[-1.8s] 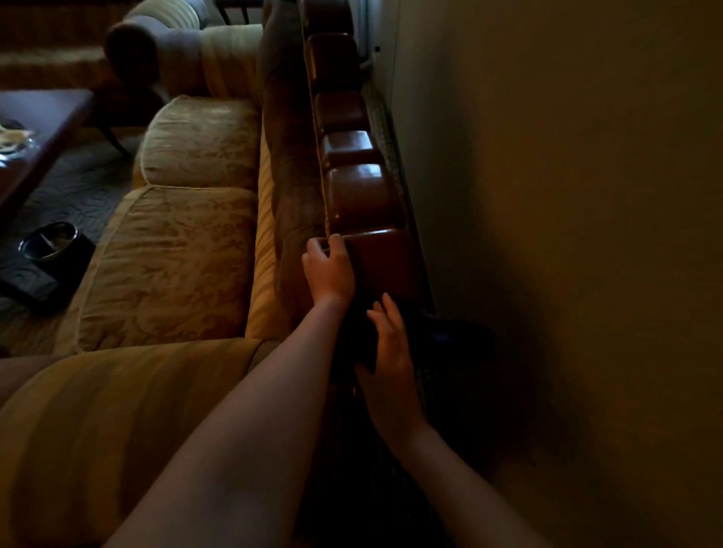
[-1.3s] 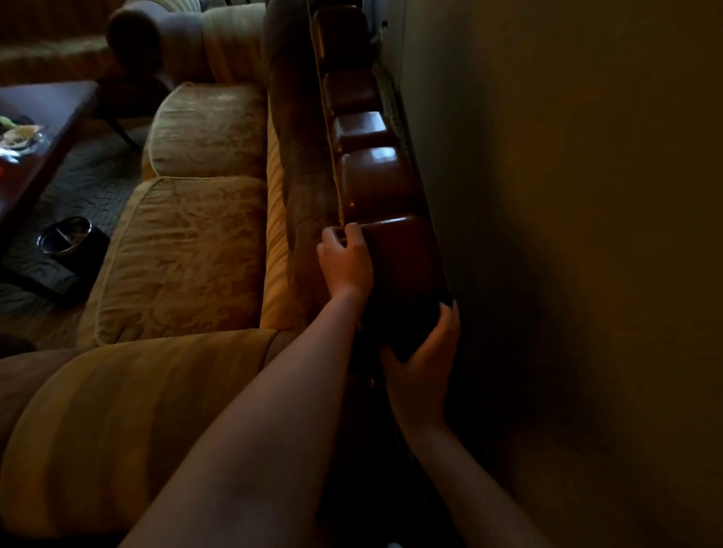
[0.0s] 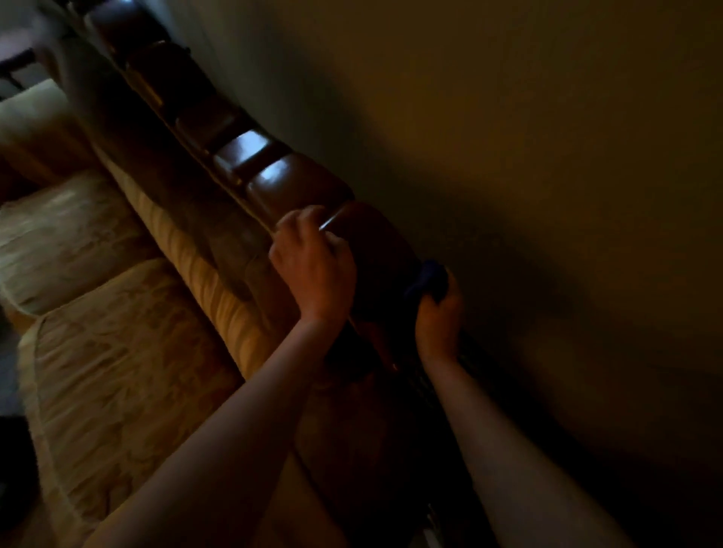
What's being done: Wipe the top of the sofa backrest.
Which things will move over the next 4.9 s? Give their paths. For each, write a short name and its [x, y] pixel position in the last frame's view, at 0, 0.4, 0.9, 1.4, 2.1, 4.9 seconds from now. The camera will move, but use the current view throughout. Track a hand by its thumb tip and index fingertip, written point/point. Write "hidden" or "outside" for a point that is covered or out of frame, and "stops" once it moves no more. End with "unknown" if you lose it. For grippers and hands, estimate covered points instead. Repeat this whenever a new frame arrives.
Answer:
dark blue rag: [413, 292] [422, 292] [421, 297] [425, 258] [402, 314] hidden
left hand: [329, 233]/[320, 209] [379, 278]/[382, 257] [360, 268]/[361, 253] [343, 306]/[341, 299] [357, 320]/[360, 327] unknown
right hand: [426, 284]/[429, 269] [440, 279]/[441, 271] [413, 300]/[435, 273] [411, 260]/[425, 231] [392, 317]/[416, 283] unknown

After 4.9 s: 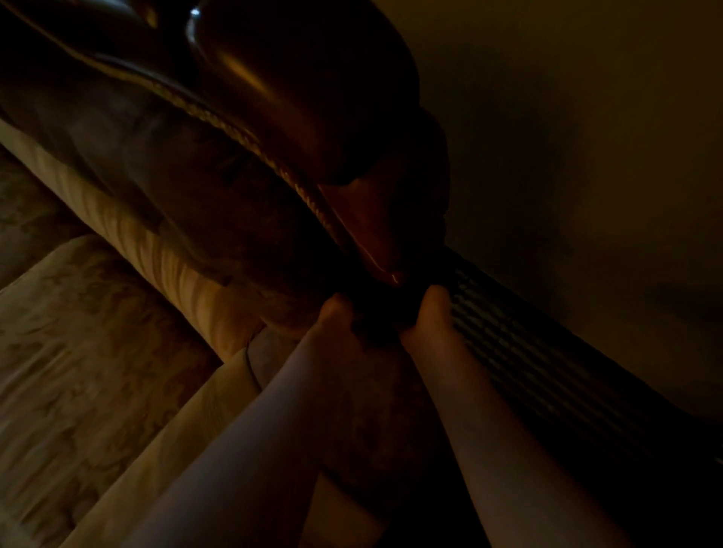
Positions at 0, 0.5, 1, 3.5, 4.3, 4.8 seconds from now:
dark blue rag: hidden [388, 263] [386, 156] [398, 285] [431, 243] [426, 281]

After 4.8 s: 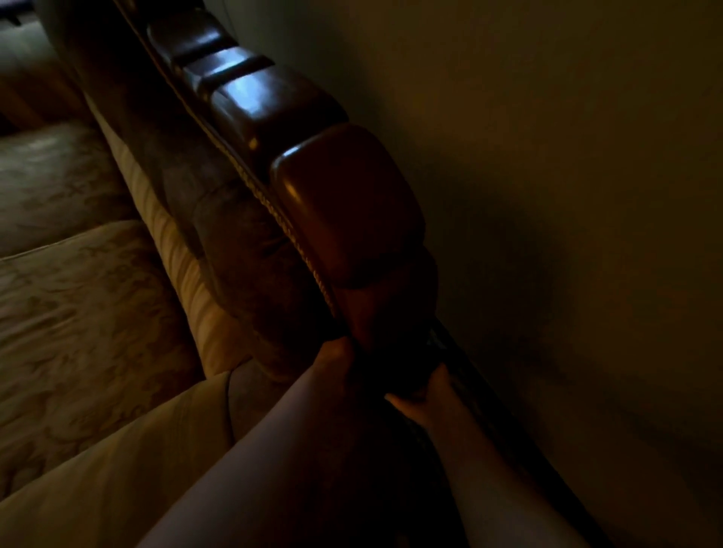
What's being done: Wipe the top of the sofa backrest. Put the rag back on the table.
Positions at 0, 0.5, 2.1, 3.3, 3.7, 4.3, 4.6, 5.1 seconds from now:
dark blue rag: [401, 371] [372, 327] hidden hidden hidden hidden hidden hidden
left hand: [361, 338]/[370, 341] [291, 319]/[302, 323] unknown
right hand: [386, 356]/[428, 354] [395, 333]/[380, 349] unknown

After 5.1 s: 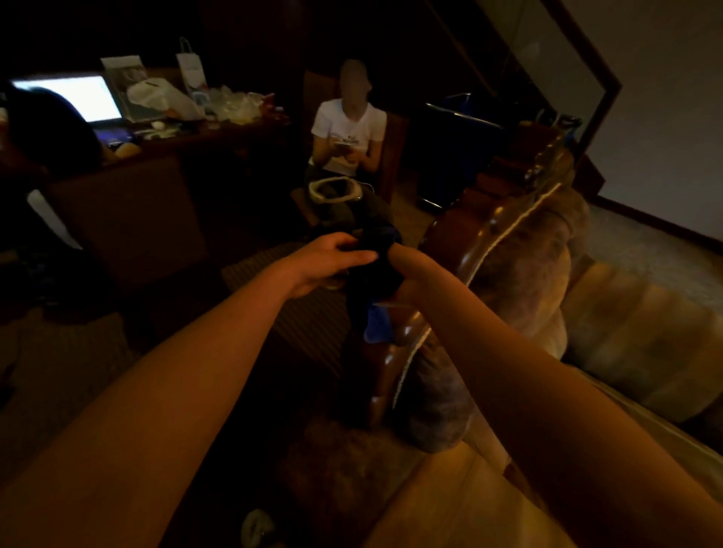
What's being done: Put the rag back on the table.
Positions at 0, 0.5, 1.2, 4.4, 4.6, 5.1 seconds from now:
dark blue rag: [373, 280] [251, 239] [26, 290] [126, 503] [123, 512] [129, 511]
left hand: [374, 255]/[371, 251] [222, 207]/[221, 207] [48, 247]/[31, 262] outside outside [165, 543]/outside
right hand: [376, 249]/[364, 262] [248, 228]/[263, 236] [51, 264]/[42, 262] [82, 478]/[79, 472] [76, 480]/[61, 483] [122, 452]/[115, 446]

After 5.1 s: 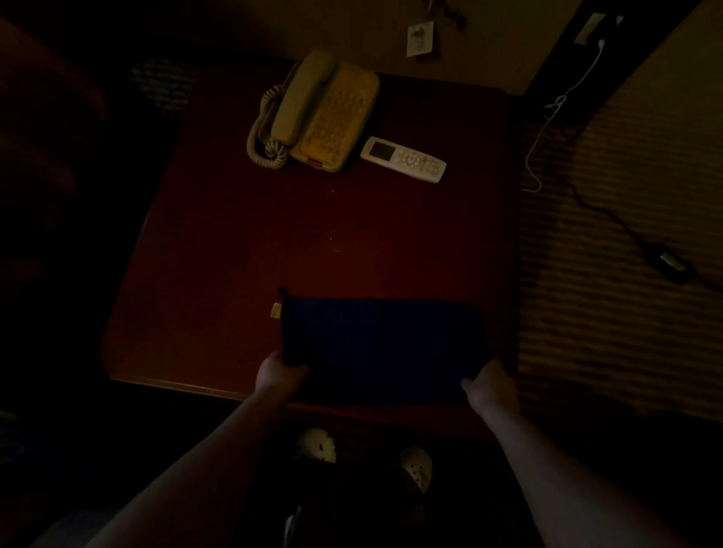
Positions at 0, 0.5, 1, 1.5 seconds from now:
dark blue rag: [382, 350] [399, 349] [426, 350] [448, 346]
left hand: [307, 367]/[299, 358] [340, 333]/[328, 313] [376, 305]/[385, 302] [405, 343]/[404, 347]
right hand: [466, 377]/[484, 371] [476, 365]/[490, 359] [490, 311]/[485, 310] [499, 344]/[503, 349]

